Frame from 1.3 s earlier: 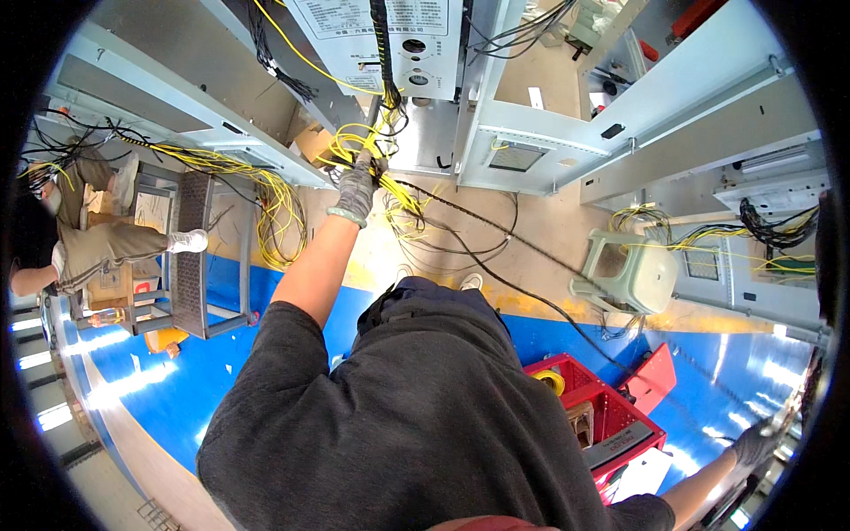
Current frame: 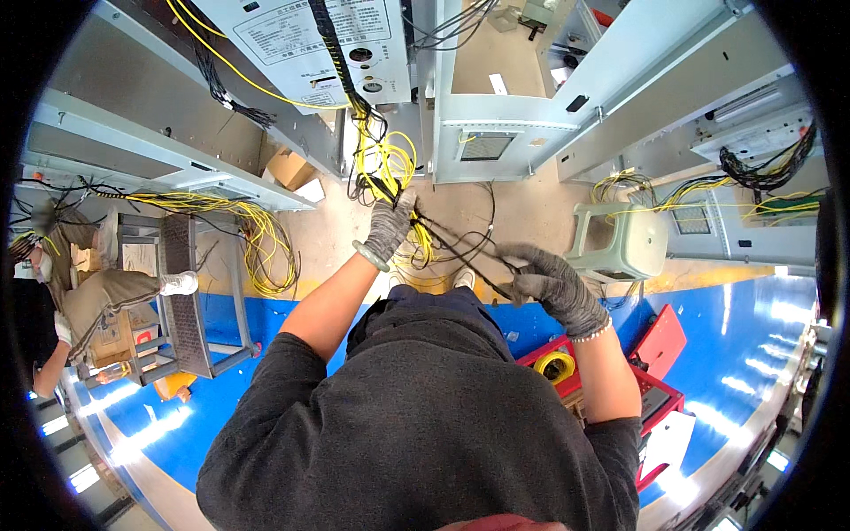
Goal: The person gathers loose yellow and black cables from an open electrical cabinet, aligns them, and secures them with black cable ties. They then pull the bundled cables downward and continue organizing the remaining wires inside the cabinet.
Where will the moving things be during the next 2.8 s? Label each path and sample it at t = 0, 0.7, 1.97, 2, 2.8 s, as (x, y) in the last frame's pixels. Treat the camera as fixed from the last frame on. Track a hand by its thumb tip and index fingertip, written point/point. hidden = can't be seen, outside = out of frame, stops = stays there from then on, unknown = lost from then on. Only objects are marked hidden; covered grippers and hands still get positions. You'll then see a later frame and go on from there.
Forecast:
yellow and black cable bundle: (389, 181) (383, 188) (333, 166) (332, 167) (375, 201)
long black spiral-wrapped cable: (467, 248) (450, 203) (508, 278) (509, 276) (424, 236)
left hand: (413, 192)/(414, 200) (403, 201)/(411, 208) (330, 159)/(339, 165) (331, 162)/(340, 168) (381, 211)/(398, 218)
right hand: (527, 270)/(512, 251) (482, 265)/(488, 247) (756, 435)/(757, 436) (768, 423)/(770, 423) (424, 235)/(426, 233)

